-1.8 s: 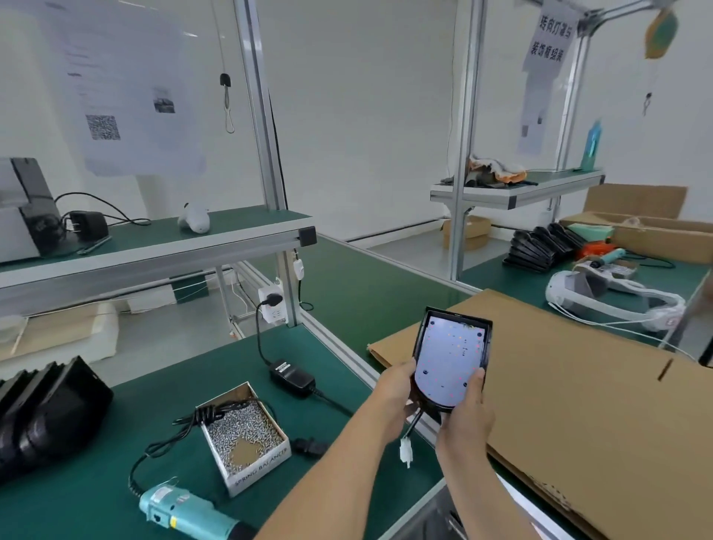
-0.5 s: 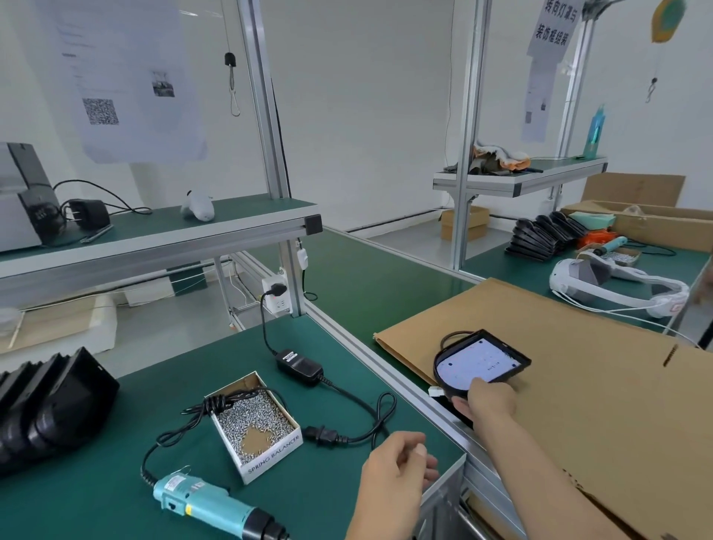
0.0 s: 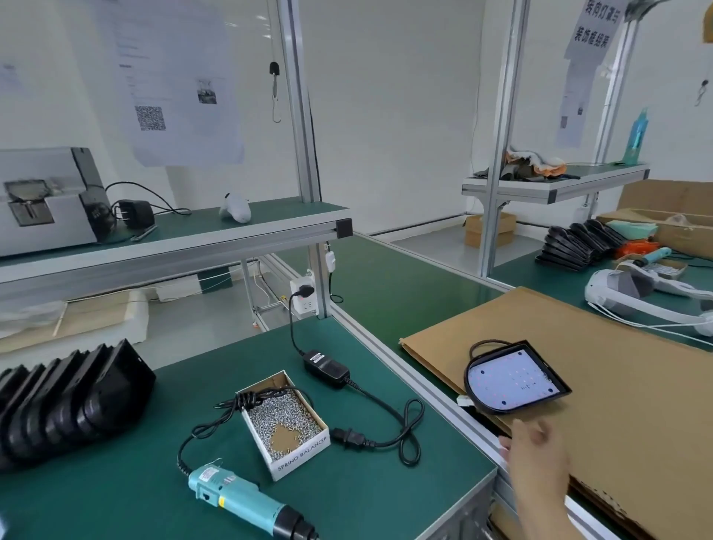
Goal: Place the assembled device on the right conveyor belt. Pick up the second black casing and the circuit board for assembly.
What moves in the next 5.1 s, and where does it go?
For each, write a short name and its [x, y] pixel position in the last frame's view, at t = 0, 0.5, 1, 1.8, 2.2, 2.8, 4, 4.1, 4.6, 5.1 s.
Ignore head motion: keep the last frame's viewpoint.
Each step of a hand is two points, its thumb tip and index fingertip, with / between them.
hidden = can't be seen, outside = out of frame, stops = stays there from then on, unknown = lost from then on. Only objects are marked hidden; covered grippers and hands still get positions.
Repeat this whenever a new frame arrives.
black plastic casing: [129, 384] [129, 384] [129, 384] [119, 376] [146, 387] outside outside stops

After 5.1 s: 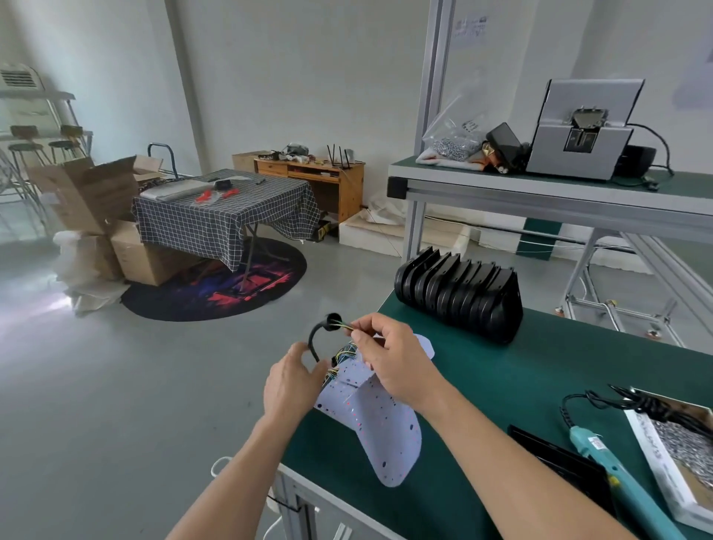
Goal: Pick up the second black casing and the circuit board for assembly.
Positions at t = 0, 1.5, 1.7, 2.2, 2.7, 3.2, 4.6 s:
black plastic casing: [566, 470] [566, 470] [566, 470] [566, 470] [593, 514] [596, 489] [619, 458]
white LED circuit board with cable: [387, 431] outside outside outside outside outside outside
left hand: [325, 357]/[310, 348] [460, 235]/[463, 287] [545, 260]/[554, 318] [528, 440]/[494, 455] [530, 446]/[515, 450] [525, 411]/[523, 412] [512, 404]/[525, 387]
right hand: [355, 331]/[345, 337] [525, 341]/[502, 343] [543, 378]/[530, 388] [591, 421]/[600, 454] [581, 418]/[581, 432] [583, 395]/[589, 413] [610, 396]/[610, 417]

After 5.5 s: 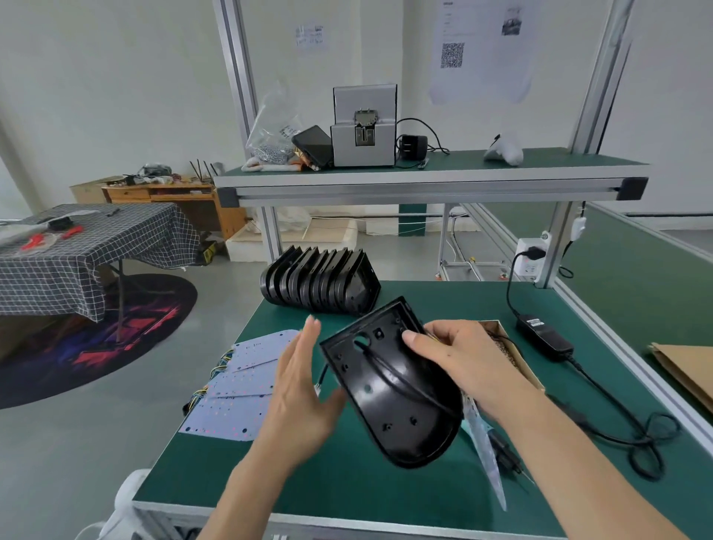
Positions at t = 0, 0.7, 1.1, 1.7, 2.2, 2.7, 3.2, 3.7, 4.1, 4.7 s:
black plastic casing: [394, 381] [329, 357] [284, 332] [362, 350] [396, 327] [417, 306] [389, 352] [359, 358] [347, 385] [339, 404]
white LED circuit board with cable: [483, 448] [490, 411] [504, 443] [469, 429] [456, 403] [455, 393] [426, 436] [431, 431] [465, 438] [474, 443]
left hand: [344, 388]/[317, 319] [300, 364]/[301, 388] [314, 345]/[312, 370] [354, 366]/[346, 410] [350, 380]/[325, 417] [364, 379]/[331, 334] [394, 314]/[389, 307] [343, 313]/[370, 322] [337, 340]/[353, 343] [363, 369]/[360, 343]
right hand: [401, 334]/[407, 354] [472, 284]/[463, 317] [445, 322]/[450, 354] [372, 334]/[379, 326] [392, 297]/[399, 307] [409, 269]/[416, 266] [367, 304]/[366, 317] [405, 312]/[396, 313] [396, 325]/[394, 321] [387, 359]/[372, 360]

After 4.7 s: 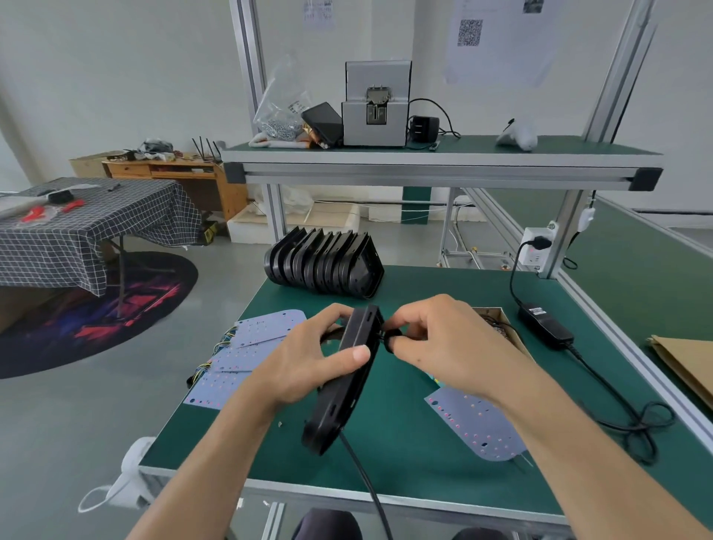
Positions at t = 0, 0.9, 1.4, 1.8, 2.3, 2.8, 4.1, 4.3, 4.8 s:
black plastic casing: [345, 379] [370, 378] [365, 381] [363, 386] [368, 382] [377, 396] [377, 390] [377, 396] [382, 403]
white LED circuit board with cable: [477, 421] [419, 424] [414, 436] [405, 449] [422, 460] [442, 456] [421, 443] [419, 452] [424, 439]
left hand: [370, 345]/[366, 322] [374, 337]/[377, 317] [373, 344]/[370, 312] [368, 337]/[375, 317] [369, 333]/[375, 320] [369, 339]/[379, 331] [380, 332]/[381, 323] [386, 342]/[387, 322] [395, 351]/[395, 331]
right hand: [393, 338]/[379, 338] [373, 319]/[380, 308] [366, 330]/[359, 315] [360, 331]/[354, 318] [363, 326]/[363, 318] [363, 335]/[350, 330] [373, 338]/[362, 333] [377, 340]/[359, 331] [385, 346]/[361, 342]

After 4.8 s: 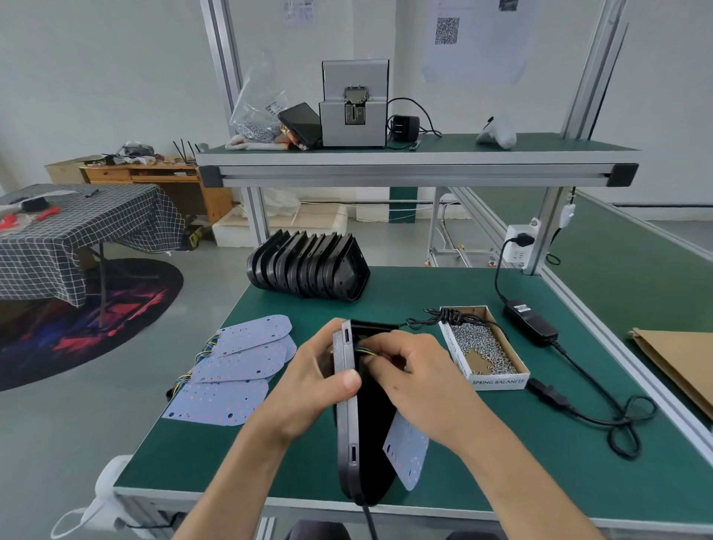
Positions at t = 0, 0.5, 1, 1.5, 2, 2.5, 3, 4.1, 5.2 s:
black plastic casing: [363, 412] [380, 395] [373, 383] [369, 368] [374, 361] [371, 362] [386, 356] [393, 374] [394, 396]
white LED circuit board with cable: [407, 448] [428, 441] [430, 437] [422, 399] [425, 418] [421, 430] [398, 380] [392, 376] [393, 396]
left hand: [374, 359]/[377, 336] [379, 345]/[383, 317] [332, 312]/[381, 325] [365, 341]/[365, 372] [364, 339]/[394, 346] [362, 337]/[395, 347] [346, 318]/[391, 323] [374, 321]/[395, 331] [378, 340]/[388, 356]
right hand: [366, 353]/[341, 350] [388, 335]/[375, 328] [404, 314]/[393, 316] [421, 308]/[408, 311] [424, 307]/[412, 307] [394, 366]/[390, 340] [405, 299]/[392, 304] [385, 346]/[399, 309] [403, 323]/[407, 316]

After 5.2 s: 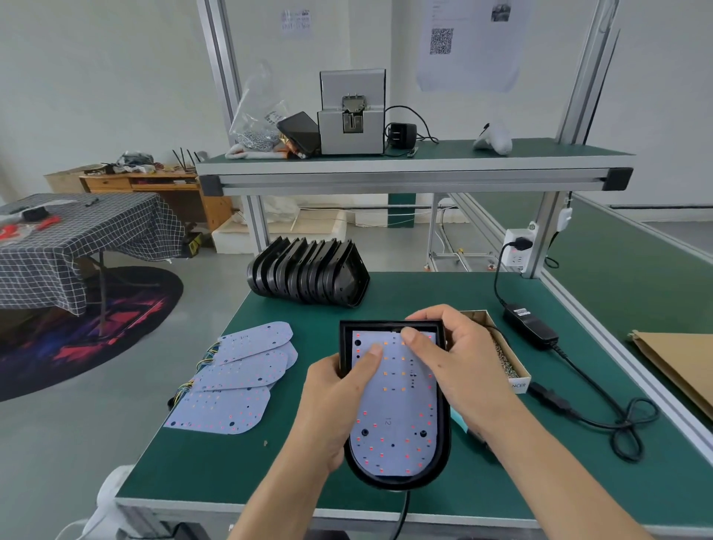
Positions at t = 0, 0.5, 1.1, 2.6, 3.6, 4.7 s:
black plastic casing: [396, 402] [400, 407] [395, 402] [478, 365] [377, 393] [347, 343]
white LED circuit board with cable: [394, 402] [399, 407] [395, 402] [482, 357] hidden hidden
left hand: [379, 347]/[390, 362] [387, 348]/[389, 377] [374, 344]/[368, 383] [378, 365]/[370, 379] [361, 323]/[370, 323] [363, 362]/[363, 374]
right hand: [403, 329]/[407, 322] [405, 335]/[407, 328] [399, 334]/[407, 310] [472, 359]/[419, 374] [385, 326]/[348, 340] [360, 335]/[350, 346]

